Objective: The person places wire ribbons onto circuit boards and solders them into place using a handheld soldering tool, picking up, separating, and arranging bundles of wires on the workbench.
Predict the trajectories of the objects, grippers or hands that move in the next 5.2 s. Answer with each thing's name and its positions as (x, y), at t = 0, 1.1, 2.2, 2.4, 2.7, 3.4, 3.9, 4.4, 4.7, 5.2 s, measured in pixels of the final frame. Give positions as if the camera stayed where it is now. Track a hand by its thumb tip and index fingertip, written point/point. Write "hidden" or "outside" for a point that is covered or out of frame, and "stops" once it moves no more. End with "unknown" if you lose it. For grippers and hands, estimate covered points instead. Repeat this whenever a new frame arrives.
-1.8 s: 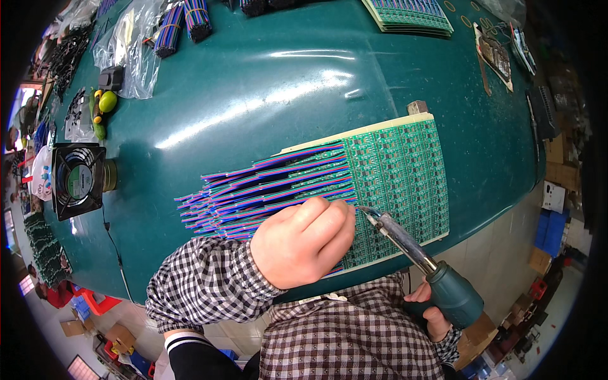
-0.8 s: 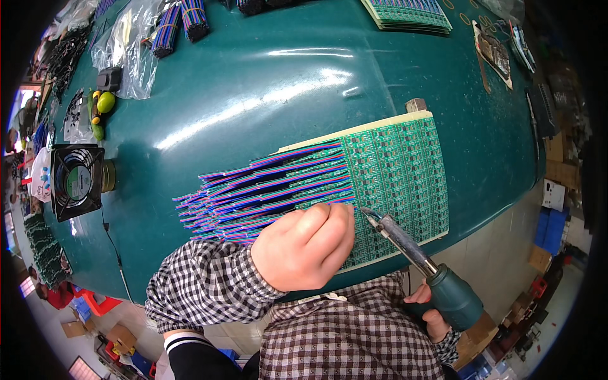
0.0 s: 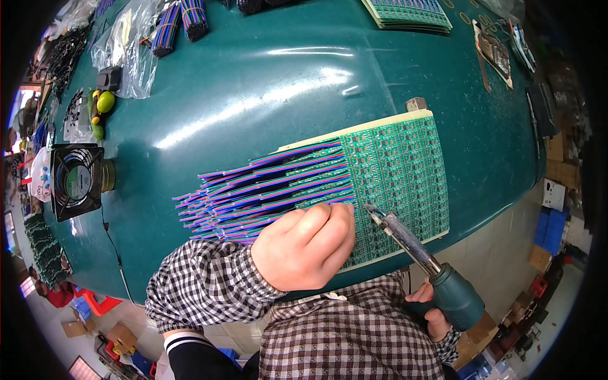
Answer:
teal soldering gun: (441, 278) (492, 230) (512, 134) (522, 118) stops
bundle of multicolored wire ribbons: hidden hidden hidden hidden hidden (311, 4) (344, 54) (338, 54) (339, 55) (345, 65)
tan rubber band: hidden hidden hidden hidden hidden (300, 23) (337, 68) (338, 57) (336, 62) (331, 79)
left hand: (324, 237)/(348, 210) (247, 79)/(256, 48) (212, 25)/(207, 17) outside outside (311, 56)/(246, 7) (344, 148)/(303, 41) (335, 132)/(305, 47) (331, 128)/(312, 54) (333, 151)/(309, 61)
right hand: (421, 315)/(423, 282) (505, 248)/(483, 229) (518, 113)/(523, 137) (520, 91)/(523, 104) (438, 21)/(442, 11) outside (361, 39)/(318, 18) (352, 24)/(327, 33) (355, 40)/(330, 31) (366, 78)/(330, 23)

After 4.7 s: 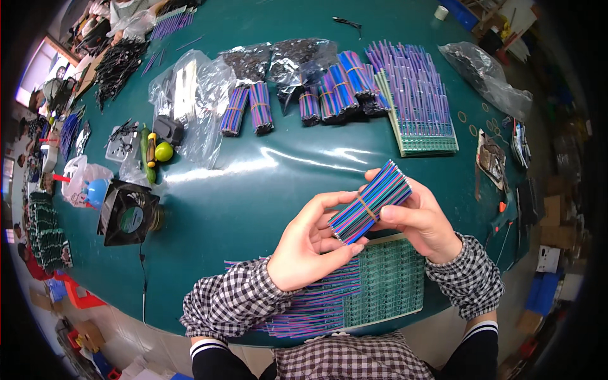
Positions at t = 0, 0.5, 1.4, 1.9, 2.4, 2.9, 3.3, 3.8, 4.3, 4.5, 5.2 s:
bundle of multicolored wire ribbons: (370, 203) (371, 213) (376, 229) (357, 228) hidden hidden hidden (361, 230) (384, 231) stops
tan rubber band: (367, 208) (362, 221) (365, 231) hidden hidden hidden hidden hidden (386, 232) (387, 232) (391, 232)
left hand: (355, 249)/(352, 195) (353, 261)/(350, 202) (353, 255)/(349, 206) (331, 251)/(319, 200) (327, 219)/(328, 176) (385, 263)/(405, 228) (384, 238)/(403, 208) (325, 243)/(323, 177) (353, 252)/(348, 197) (357, 250)/(354, 200) (360, 254)/(360, 208)
right hand: (382, 206)/(366, 176) (382, 233)/(369, 178) (381, 256)/(381, 197) (367, 259)/(369, 195) (354, 207)/(368, 176) (376, 227)/(388, 196) (372, 227)/(378, 198) (382, 264)/(384, 225) (394, 260)/(402, 216) (395, 257)/(401, 215) (395, 255)/(405, 214)

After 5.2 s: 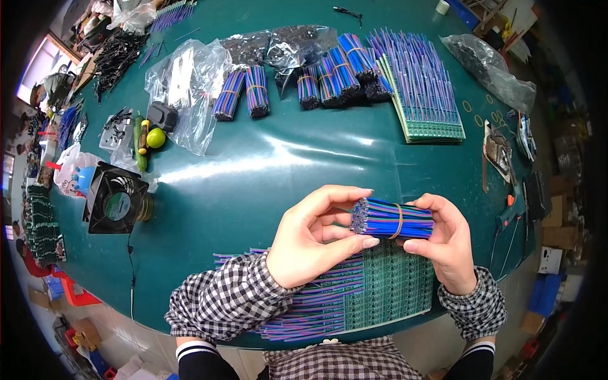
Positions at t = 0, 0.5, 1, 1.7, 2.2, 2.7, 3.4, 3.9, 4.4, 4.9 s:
teal soldering gun: (510, 209) (510, 209) (510, 209) (510, 209) (510, 209) (510, 209) (512, 210) (514, 210) (504, 198) (508, 212)
bundle of multicolored wire ribbons: (392, 219) (397, 218) (380, 217) (363, 208) (354, 209) (290, 111) hidden hidden hidden (340, 153)
tan rubber band: (400, 220) (400, 218) (370, 233) (377, 218) (371, 222) hidden hidden hidden hidden hidden
left hand: (366, 245)/(365, 192) (365, 242)/(364, 188) (377, 263)/(377, 211) (372, 213)/(372, 198) (369, 201)/(369, 194) (301, 65)/(298, 84) (321, 150)/(334, 126) unknown
right hand: (404, 247)/(415, 201) (408, 242)/(423, 198) (399, 233)/(392, 175) (408, 216)/(411, 191) (385, 226)/(388, 216) (380, 285)/(387, 280) (476, 109)/(480, 105) (497, 224)/(503, 229) (488, 209)/(486, 224) (500, 219)/(497, 229)

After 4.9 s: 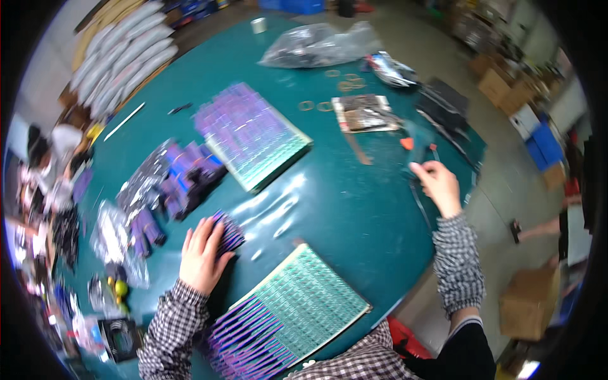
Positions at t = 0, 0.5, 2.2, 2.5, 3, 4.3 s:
teal soldering gun: (416, 152) (425, 143) (518, 173) (414, 263) (398, 322) (371, 346)
single multicolored wire ribbon: hidden hidden (244, 313) (280, 328) stops
left hand: (224, 257)/(217, 226) (225, 246)/(220, 238) (242, 328)/(244, 319) (286, 349)/(285, 330) stops
right hand: (412, 165)/(421, 172) (415, 138)/(425, 148) (518, 163)/(492, 149) (435, 269)/(404, 252) (413, 345)/(397, 322) (374, 372)/(381, 349)

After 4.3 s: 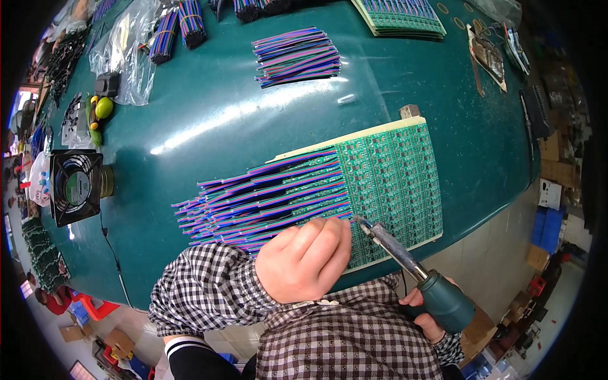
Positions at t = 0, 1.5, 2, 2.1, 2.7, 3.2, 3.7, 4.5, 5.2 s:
teal soldering gun: (430, 285) (433, 290) (430, 288) (430, 289) (434, 291) (430, 291) (433, 293) (429, 293) (462, 266)
right hand: (407, 320)/(415, 293) (408, 324)/(413, 296) (406, 323)/(410, 299) (406, 323)/(410, 298) (409, 326)/(413, 296) (405, 327)/(413, 290) (408, 327)/(410, 298) (403, 331)/(414, 288) (464, 298)/(442, 272)

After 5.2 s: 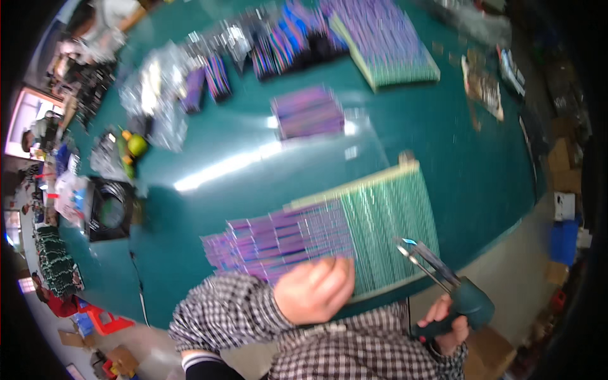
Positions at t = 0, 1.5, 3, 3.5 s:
teal soldering gun: (460, 292) (492, 214) (504, 202) (498, 211)
left hand: (331, 285)/(348, 263) (293, 6)/(294, 5) (362, 118)/(375, 95) (304, 129)/(306, 117)
right hand: (462, 321)/(441, 299) (504, 216)/(486, 210) (516, 206)/(498, 197) (509, 213)/(490, 204)

